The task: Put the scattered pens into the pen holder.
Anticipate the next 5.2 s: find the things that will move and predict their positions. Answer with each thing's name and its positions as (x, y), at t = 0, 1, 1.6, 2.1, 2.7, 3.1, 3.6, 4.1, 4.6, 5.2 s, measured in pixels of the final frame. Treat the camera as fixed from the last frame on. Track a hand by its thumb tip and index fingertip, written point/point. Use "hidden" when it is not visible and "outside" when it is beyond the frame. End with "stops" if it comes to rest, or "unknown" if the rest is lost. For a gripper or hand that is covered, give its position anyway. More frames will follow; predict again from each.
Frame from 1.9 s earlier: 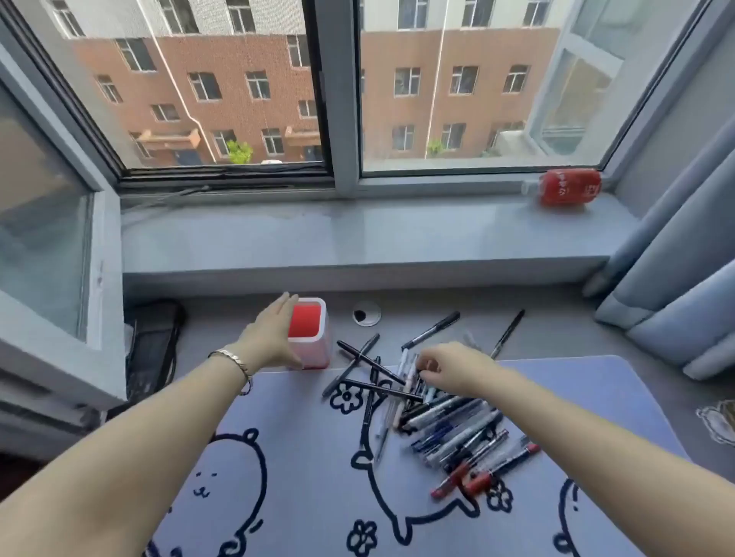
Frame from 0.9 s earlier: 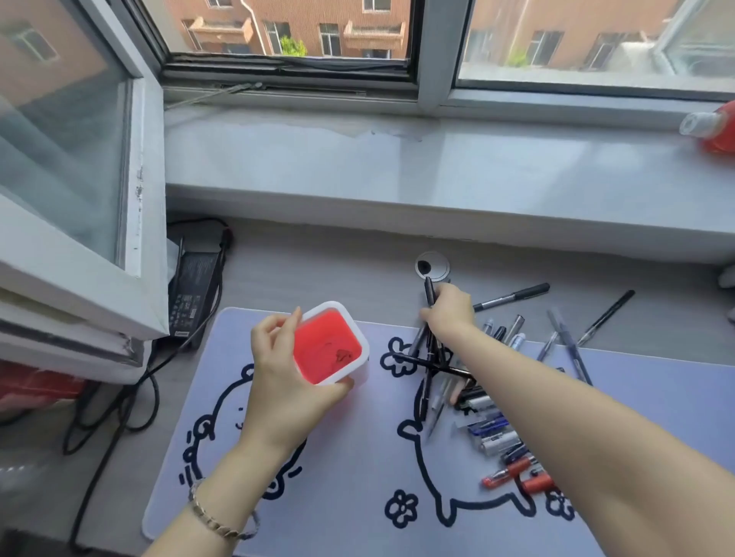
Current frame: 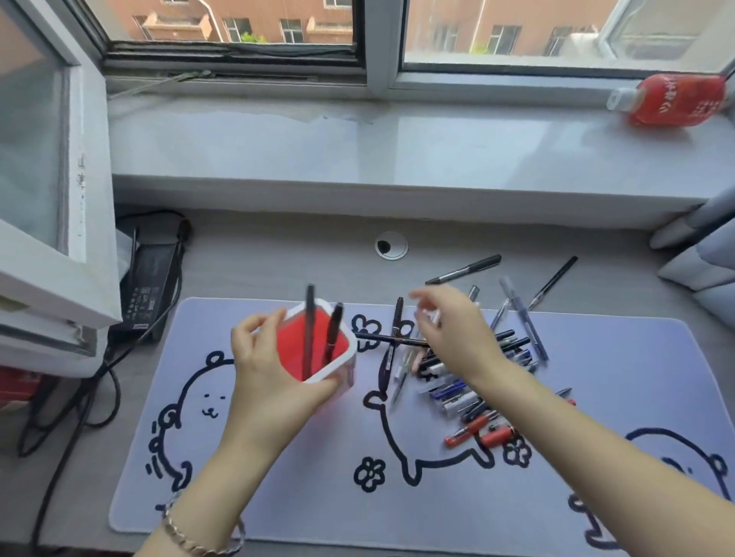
white pen holder with red interior: (318, 348) (358, 381) (380, 372) (361, 384) (405, 389) (379, 387) (367, 404) (372, 405) (405, 407) (368, 412)
pair of gray and black pens: (320, 332) (357, 364) (381, 343) (359, 357) hidden hidden hidden hidden hidden hidden
pair of black pens: (392, 338) (409, 324) (396, 355) (378, 367) hidden hidden hidden hidden hidden hidden
bunch of thick black pens: hidden (473, 332) (473, 325) (464, 283) (443, 384) (397, 393) (383, 419) (387, 415) (419, 441) (385, 430)
bunch of gray and white pens: hidden (492, 370) (492, 370) (492, 370) (492, 370) (492, 370) (458, 346) (511, 305) (469, 467) (397, 451)
bunch of blue and translucent pens: (450, 389) (450, 389) (450, 389) (450, 389) (450, 389) (450, 389) (450, 389) (450, 389) (438, 369) (425, 346)
left hand: (344, 370)/(289, 299) (383, 412)/(337, 329) (399, 406)/(362, 321) (384, 419)/(339, 336) (437, 422)/(407, 340) (412, 415)/(364, 333) (399, 436)/(357, 353) (401, 429)/(354, 348) (433, 454)/(396, 359) (408, 447)/(364, 361)
right hand: (414, 308)/(408, 289) (400, 311)/(404, 269) (472, 329)/(475, 298) (483, 290)/(477, 282) (425, 367)/(458, 310) (445, 378)/(433, 339) (461, 345)/(460, 341) (488, 297)/(481, 307) (444, 375)/(452, 327) (432, 353)/(411, 315)

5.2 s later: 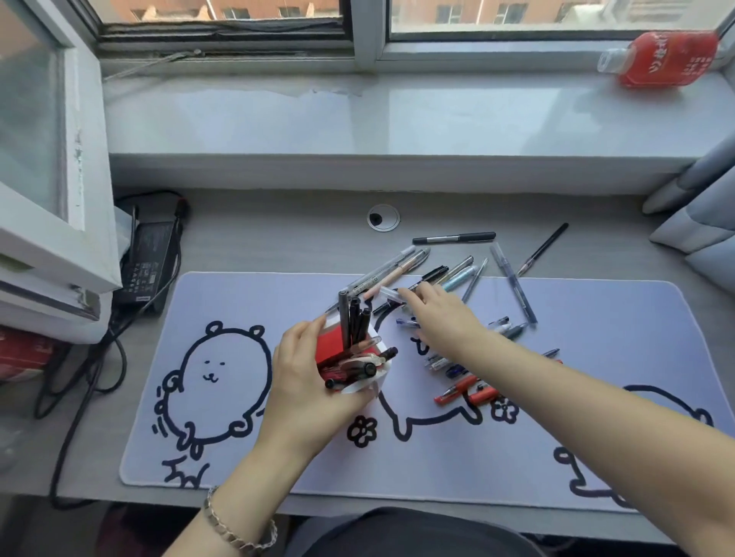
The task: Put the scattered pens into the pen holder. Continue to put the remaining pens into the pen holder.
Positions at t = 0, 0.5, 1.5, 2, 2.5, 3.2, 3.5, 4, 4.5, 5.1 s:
white pen holder with red interior: (349, 358) (356, 359) (388, 350) (555, 336) (589, 340) (519, 337) (494, 341) (477, 354) (466, 352) (468, 350)
bunch of blue and translucent pens: (416, 312) (494, 234) (403, 337) (554, 280) (597, 289) (513, 289) (466, 286) hidden hidden hidden
pair of white pens: (450, 356) (450, 356) (450, 356) (467, 346) (476, 340) (398, 257) (428, 344) (469, 328) (458, 333) (450, 341)
left hand: (387, 389)/(346, 313) (390, 391)/(337, 309) (429, 385)/(389, 304) (508, 369)/(487, 269) (435, 358)/(438, 345) (365, 303)/(385, 327) (395, 326)/(395, 354) (478, 309)/(471, 279) (426, 249)/(456, 272) (435, 317)/(439, 275)
right hand: (422, 318)/(402, 282) (482, 226)/(482, 207) (404, 366)/(413, 282) (519, 381)/(568, 291) (550, 372)/(606, 307) (489, 378)/(527, 289) (468, 385)/(507, 289) (450, 398)/(487, 302) (444, 403)/(480, 300) (444, 398)/(478, 304)

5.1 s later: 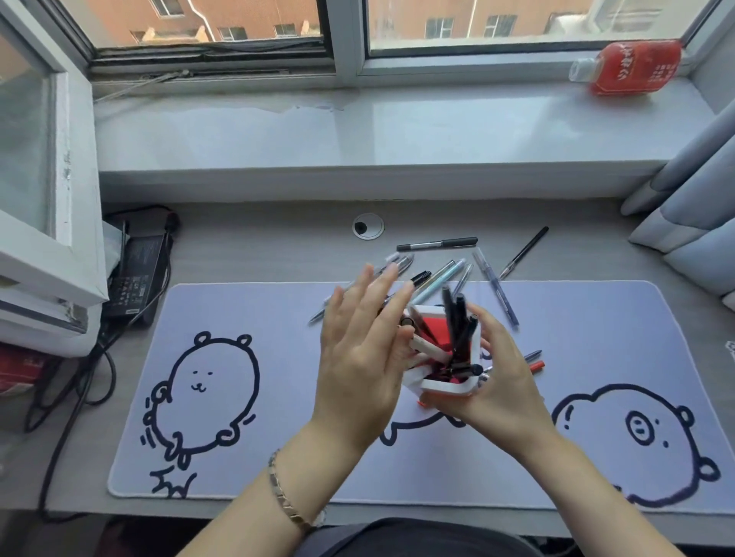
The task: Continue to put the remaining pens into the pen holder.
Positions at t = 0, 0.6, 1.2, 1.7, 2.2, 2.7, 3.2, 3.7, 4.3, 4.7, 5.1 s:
white pen holder with red interior: (443, 353) (488, 313) (479, 313) (440, 332) (442, 345) (462, 327) (507, 299) (480, 308) (445, 340) (460, 344) (512, 306)
pair of white pens: (424, 343) (474, 298) (467, 301) hidden hidden hidden hidden hidden hidden hidden hidden
pair of peach and clear gray pens: hidden (386, 264) (368, 210) (386, 247) (416, 292) (471, 277) (504, 268) (474, 279) hidden hidden hidden
white pen and black pen pair: (402, 290) (402, 290) (402, 290) hidden hidden hidden (395, 282) (346, 225) (392, 287) hidden hidden
left hand: (402, 320)/(408, 280) (369, 275)/(366, 266) (367, 250)/(372, 247) (426, 276)/(423, 247) (418, 296)/(392, 230) (481, 334)/(478, 275) (392, 296)/(371, 267) (355, 237)/(358, 235) (419, 296)/(382, 214) (458, 332)/(433, 263) (435, 253)/(421, 227)
right hand: (421, 400)/(452, 307) (459, 341)/(501, 271) (449, 348)/(487, 273) (411, 376)/(446, 290) (420, 387)/(451, 292) (428, 365)/(455, 282) (471, 328)/(517, 262) (447, 341)/(490, 268) (415, 384)/(452, 293) (423, 380)/(455, 295) (477, 335)/(521, 271)

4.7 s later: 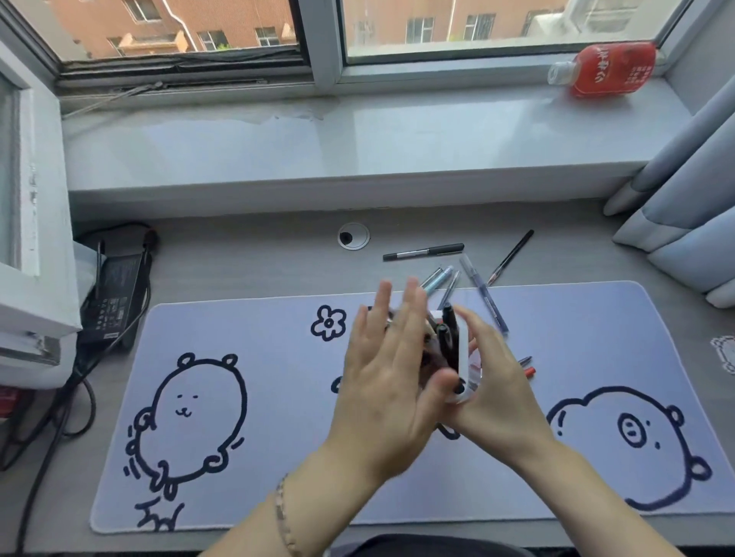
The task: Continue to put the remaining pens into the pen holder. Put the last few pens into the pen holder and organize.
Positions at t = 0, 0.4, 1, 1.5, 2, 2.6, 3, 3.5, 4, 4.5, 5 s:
white pen holder with red interior: (448, 362) (500, 318) (492, 325) (421, 357) (437, 360) (466, 355) (506, 304) (514, 311) (455, 361) (452, 371) (458, 376)
pair of pale teal and clear pens: (435, 280) (435, 280) (390, 224) (352, 268) (395, 350) hidden hidden hidden hidden hidden hidden
black capped pen with clear barrel: (423, 253) (423, 253) (423, 253) (423, 253) (423, 253) (423, 253) (430, 249) (393, 235) (406, 310) (387, 304) (429, 351)
left hand: (444, 356)/(416, 282) (421, 264)/(406, 238) (376, 263)/(380, 261) (384, 263)/(375, 244) (416, 316)/(371, 238) (458, 342)/(454, 283) (416, 243)/(409, 224) (398, 241)/(396, 240) (420, 332)/(414, 238) (405, 315)/(372, 242) (438, 364)/(438, 311)
right hand: (412, 402)/(441, 310) (466, 349)/(507, 281) (462, 356)/(500, 288) (394, 404)/(427, 308) (408, 407)/(443, 311) (423, 398)/(457, 310) (471, 331)/(515, 269) (480, 342)/(521, 276) (426, 404)/(461, 314) (421, 417)/(460, 321) (424, 423)/(461, 324)

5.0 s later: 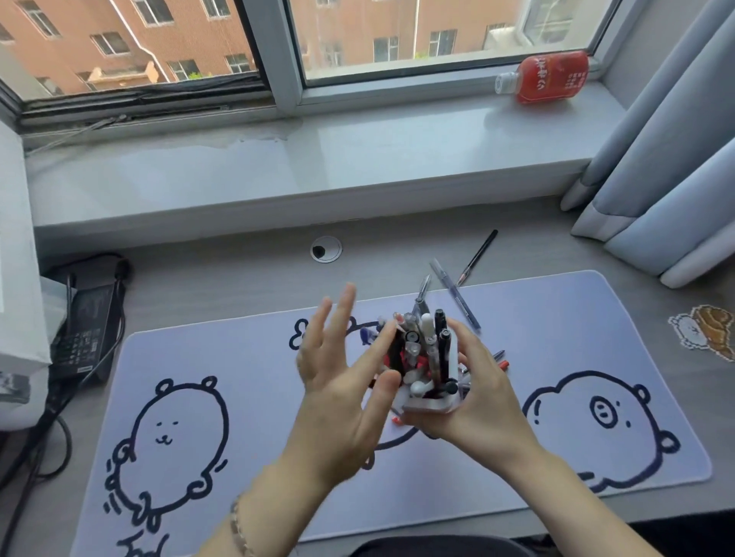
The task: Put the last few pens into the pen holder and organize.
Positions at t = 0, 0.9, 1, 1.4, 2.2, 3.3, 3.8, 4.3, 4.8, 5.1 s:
white pen holder with red interior: (426, 373) (319, 411) (305, 413) (312, 421) (356, 406) (377, 396) (375, 383) (371, 357) (351, 378) (350, 387)
bunch of red and dark gel pens: (428, 393) (428, 393) (427, 395) (406, 347) (427, 340) (437, 334) (415, 365) (389, 354) (366, 344) (365, 358)
red-capped marker and gray pen pair: (450, 353) (450, 353) (450, 353) (450, 353) (450, 353) (450, 353) (450, 353) (450, 353) (456, 395) (440, 370)
left hand: (398, 361)/(398, 311) (346, 428)/(283, 353) (331, 433)/(267, 357) (349, 444)/(285, 355) (384, 430)/(345, 339) (405, 431)/(363, 335) (399, 413)/(365, 322) (411, 382)/(369, 301) (380, 403)/(334, 317) (386, 421)/(339, 329)
right hand: (398, 422)/(425, 323) (446, 396)/(438, 360) (434, 387)/(422, 367) (421, 339)/(415, 333) (419, 340)/(413, 319) (405, 349)/(460, 275) (409, 356)/(406, 339) (371, 344)/(375, 296) (473, 404)/(459, 370) (460, 368)/(448, 361)

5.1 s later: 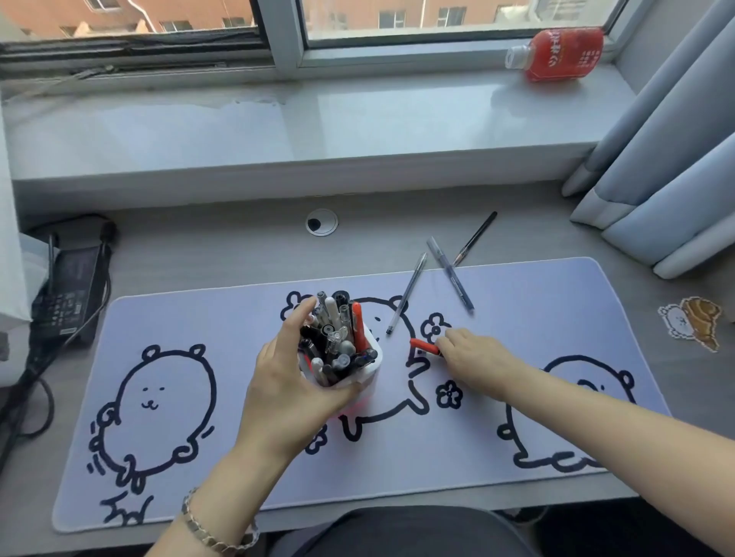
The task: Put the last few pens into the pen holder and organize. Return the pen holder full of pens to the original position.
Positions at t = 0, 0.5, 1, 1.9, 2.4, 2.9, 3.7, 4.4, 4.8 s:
white pen holder with red interior: (342, 356) (355, 364) (363, 353) (371, 305) (359, 280) (340, 300) (338, 343) (350, 354) (349, 341)
bunch of red and dark gel pens: (358, 327) (373, 318) (388, 308) (387, 278) (377, 254) (360, 271) (348, 294) (365, 306) hidden
red-capped marker and gray pen pair: (432, 348) (408, 293) (413, 333) (392, 302) (381, 279) (365, 297) (361, 325) (372, 349) hidden
dark pen with translucent cap: (450, 274) (450, 274) (450, 274) (450, 274) (465, 211) (483, 156) (482, 264) (388, 294) (356, 320)
slim black pen: (475, 238) (475, 238) (475, 238) (475, 238) (469, 245) (455, 202) (464, 327) hidden hidden
left hand: (377, 390)/(333, 298) (385, 404)/(342, 304) (402, 393)/(358, 298) (402, 331)/(368, 257) (386, 311)/(354, 235) (368, 334)/(333, 249) (365, 366)/(316, 276) (389, 385)/(318, 279) (396, 368)/(326, 258)
right hand: (451, 347)/(440, 340) (376, 299)/(386, 295) (393, 323)/(393, 303) (443, 242)/(444, 233) (473, 231)/(463, 231) (461, 195)/(468, 156) (493, 233)/(478, 214) (396, 286)/(395, 233) (375, 318)/(362, 269)

